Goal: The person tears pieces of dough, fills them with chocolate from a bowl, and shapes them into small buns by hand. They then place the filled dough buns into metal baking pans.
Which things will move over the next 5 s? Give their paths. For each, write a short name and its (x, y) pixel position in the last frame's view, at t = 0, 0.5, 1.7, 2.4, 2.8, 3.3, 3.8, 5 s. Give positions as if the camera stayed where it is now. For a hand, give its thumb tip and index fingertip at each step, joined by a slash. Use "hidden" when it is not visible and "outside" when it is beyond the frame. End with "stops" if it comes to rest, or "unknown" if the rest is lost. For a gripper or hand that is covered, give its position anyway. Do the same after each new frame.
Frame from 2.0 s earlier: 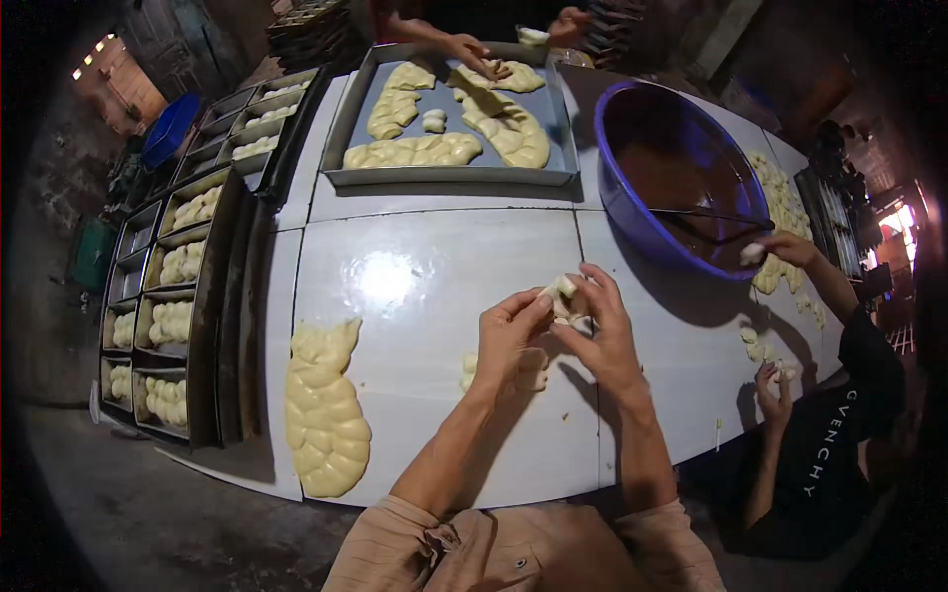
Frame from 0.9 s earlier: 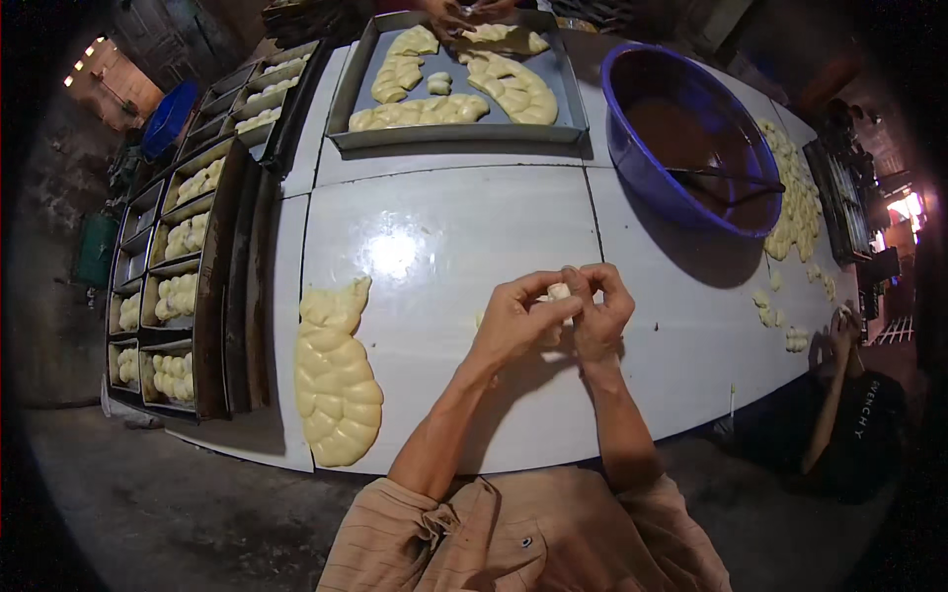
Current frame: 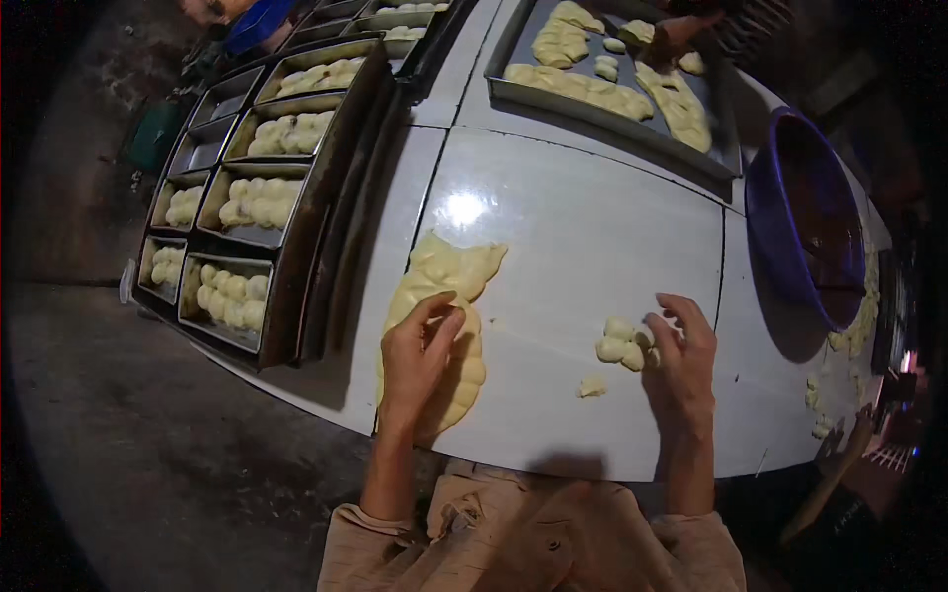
small piece of dough: hidden (483, 260) (578, 253) (741, 337) (794, 237) (803, 250) (718, 285) (698, 321)
left hand: (462, 313)/(454, 295) (474, 292)/(443, 234) (556, 317)/(523, 226) (762, 357)/(736, 263) (724, 339)/(716, 285) (741, 318)/(734, 295) (697, 270)/(692, 264) (710, 314)/(705, 312)
right hand: (649, 318)/(654, 291) (484, 261)/(478, 251) (606, 263)/(581, 232) (754, 333)/(750, 318) (802, 232)/(795, 233) (809, 228)/(800, 229) (718, 304)/(733, 267) (712, 309)/(710, 316)

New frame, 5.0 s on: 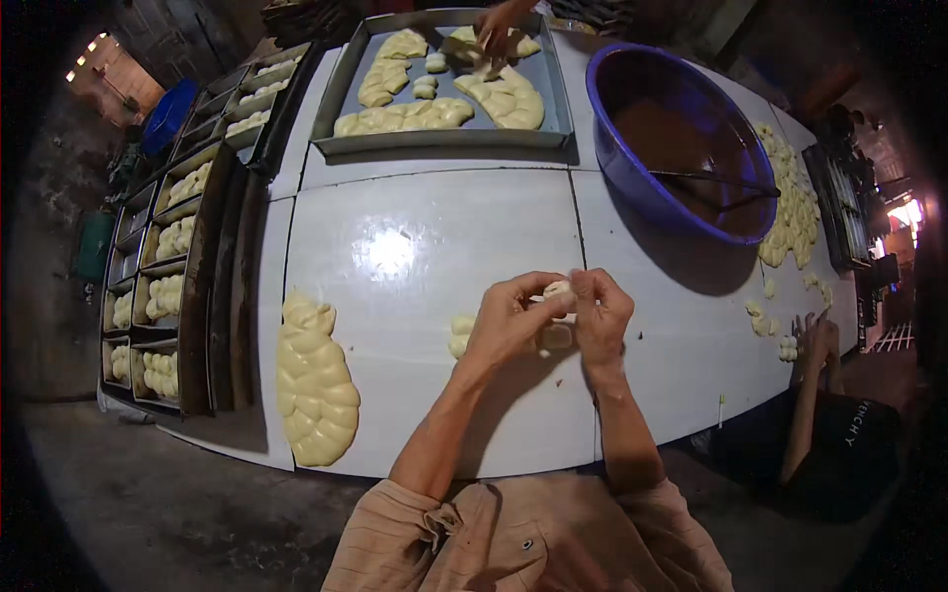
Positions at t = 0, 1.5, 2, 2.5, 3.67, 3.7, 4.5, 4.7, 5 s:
cluster of filled dough buns: (471, 334) (507, 337) (367, 348) (119, 249) (135, 260) stops
left hand: (561, 282)/(566, 281) (499, 350)/(503, 315) (360, 362)/(353, 331) (120, 268)/(122, 237) (108, 311)/(102, 288) (107, 315)/(101, 292) (156, 433)/(155, 425) (156, 428)/(155, 420) (146, 418)/(147, 411)
right hand: (572, 276)/(575, 283) (517, 349)/(517, 313) (404, 354)/(398, 312) (123, 258)/(128, 235) (154, 227)/(163, 220) (156, 225)/(164, 218) (173, 204)/(190, 195) (174, 189)/(191, 190) (126, 201)/(139, 201)

